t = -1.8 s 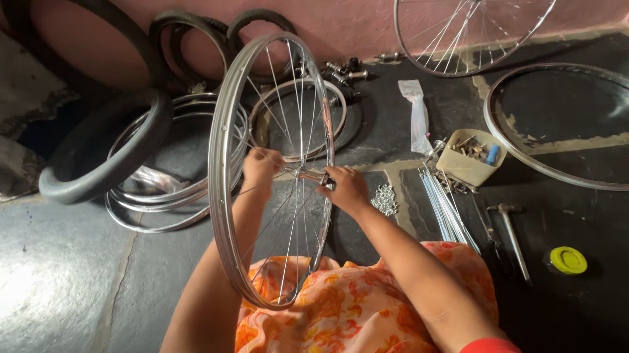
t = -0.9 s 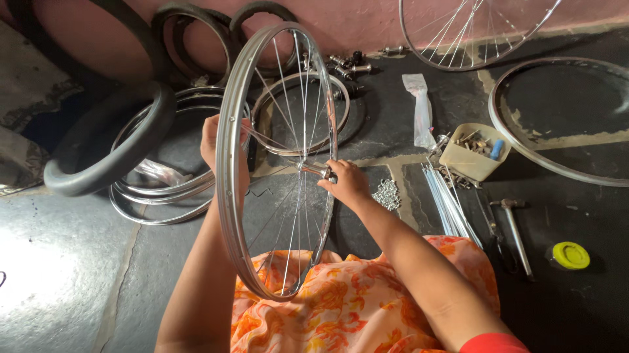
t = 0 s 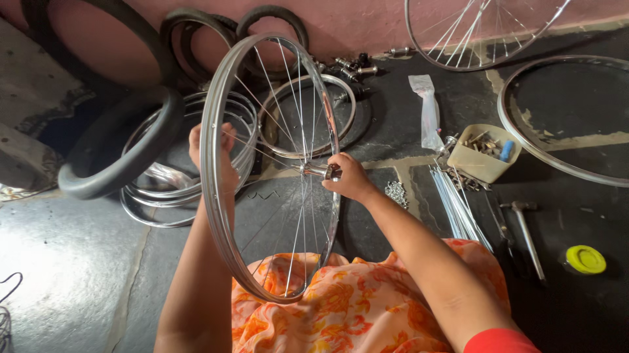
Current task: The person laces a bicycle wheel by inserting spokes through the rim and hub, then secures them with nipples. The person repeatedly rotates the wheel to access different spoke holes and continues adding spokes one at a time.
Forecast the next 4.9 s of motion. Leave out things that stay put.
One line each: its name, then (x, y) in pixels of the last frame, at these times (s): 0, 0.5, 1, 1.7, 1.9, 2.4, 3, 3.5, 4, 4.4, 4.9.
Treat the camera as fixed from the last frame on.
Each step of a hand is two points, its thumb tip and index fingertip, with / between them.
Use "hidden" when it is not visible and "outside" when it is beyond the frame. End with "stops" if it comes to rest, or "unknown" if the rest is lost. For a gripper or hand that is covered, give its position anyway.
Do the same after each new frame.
partly laced silver bicycle wheel: (272, 168) (274, 169) (272, 169) (292, 162) (300, 152) (297, 133) (295, 137) (296, 149) (348, 170) (344, 171) (332, 179)
thin steel spoke: (259, 149) (257, 155) (264, 170) (281, 168) (291, 161) (288, 153) (286, 158) hidden hidden hidden hidden
left hand: (212, 121)/(214, 123) (228, 117)/(238, 119) (235, 171)/(250, 163) (263, 196)/(271, 161) (269, 191)/(279, 157) (265, 184)/(279, 153) (261, 187)/(277, 157) (277, 155)/(287, 132) (359, 180)/(378, 166) (380, 182)/(385, 181) (361, 190)/(367, 189)
right hand: (324, 182)/(329, 165) (320, 166)/(317, 164) (322, 172)/(319, 168) (388, 198)/(387, 186) (410, 204)/(408, 199) (390, 199)/(394, 198) (394, 192)/(395, 192) (379, 206)/(374, 206) (380, 288)/(375, 285) (386, 296)/(381, 294) (389, 316)/(385, 312)

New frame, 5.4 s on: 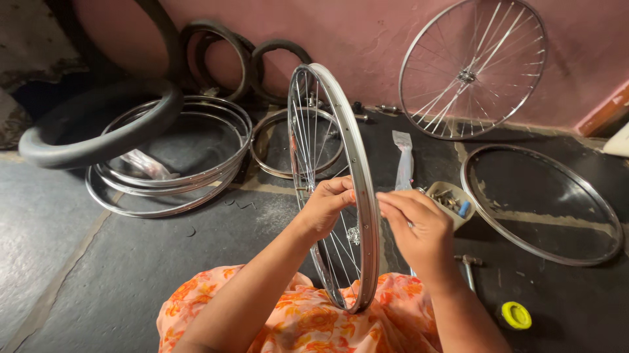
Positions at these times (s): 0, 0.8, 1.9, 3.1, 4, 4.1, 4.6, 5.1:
partly laced silver bicycle wheel: (334, 187) (328, 187) (327, 189) (328, 185) (309, 164) (303, 163) (309, 149) (311, 144)
small silver spoke nipple: (376, 199) (358, 191) hidden hidden hidden hidden hidden hidden
left hand: (356, 194)/(362, 194) (356, 189)/(362, 188) (347, 199)/(355, 194) (346, 195)/(353, 196) (314, 195)/(311, 155) (285, 193)/(288, 153) (257, 164)/(263, 123) (255, 163)/(258, 123)
right hand: (386, 206)/(385, 197) (363, 193)/(364, 187) (365, 284)/(381, 260) (354, 288)/(363, 264) (304, 272)/(314, 242) (326, 245)/(324, 225) (415, 268)/(429, 265) (426, 269)/(434, 270)

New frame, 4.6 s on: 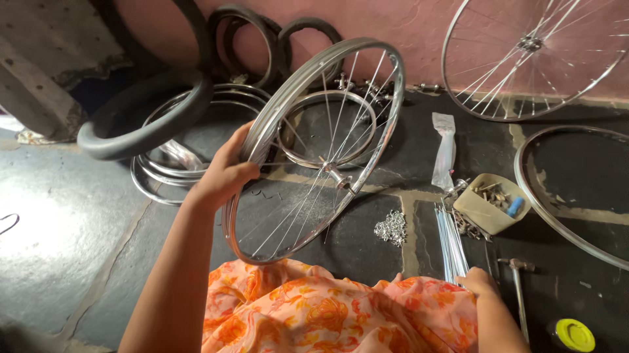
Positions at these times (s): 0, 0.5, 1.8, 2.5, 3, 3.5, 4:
partly laced silver bicycle wheel: (314, 152) (318, 146) (297, 139) (297, 138) (303, 141) (310, 156) (301, 163)
thin steel spoke: hidden hidden (374, 204) (362, 194) (357, 193) (321, 167) (293, 175)
left hand: (257, 170)/(264, 124) (255, 169)/(259, 125) (238, 124)/(242, 96) (236, 119)/(239, 98) (242, 131)/(247, 104) (265, 163)/(264, 130) (276, 158)/(283, 160)
right hand: (446, 276)/(463, 272) (459, 277)/(469, 278) (409, 245)/(402, 233) (394, 230)/(386, 216) (383, 221)/(377, 211) (355, 183)/(359, 172) (333, 197)/(336, 174)

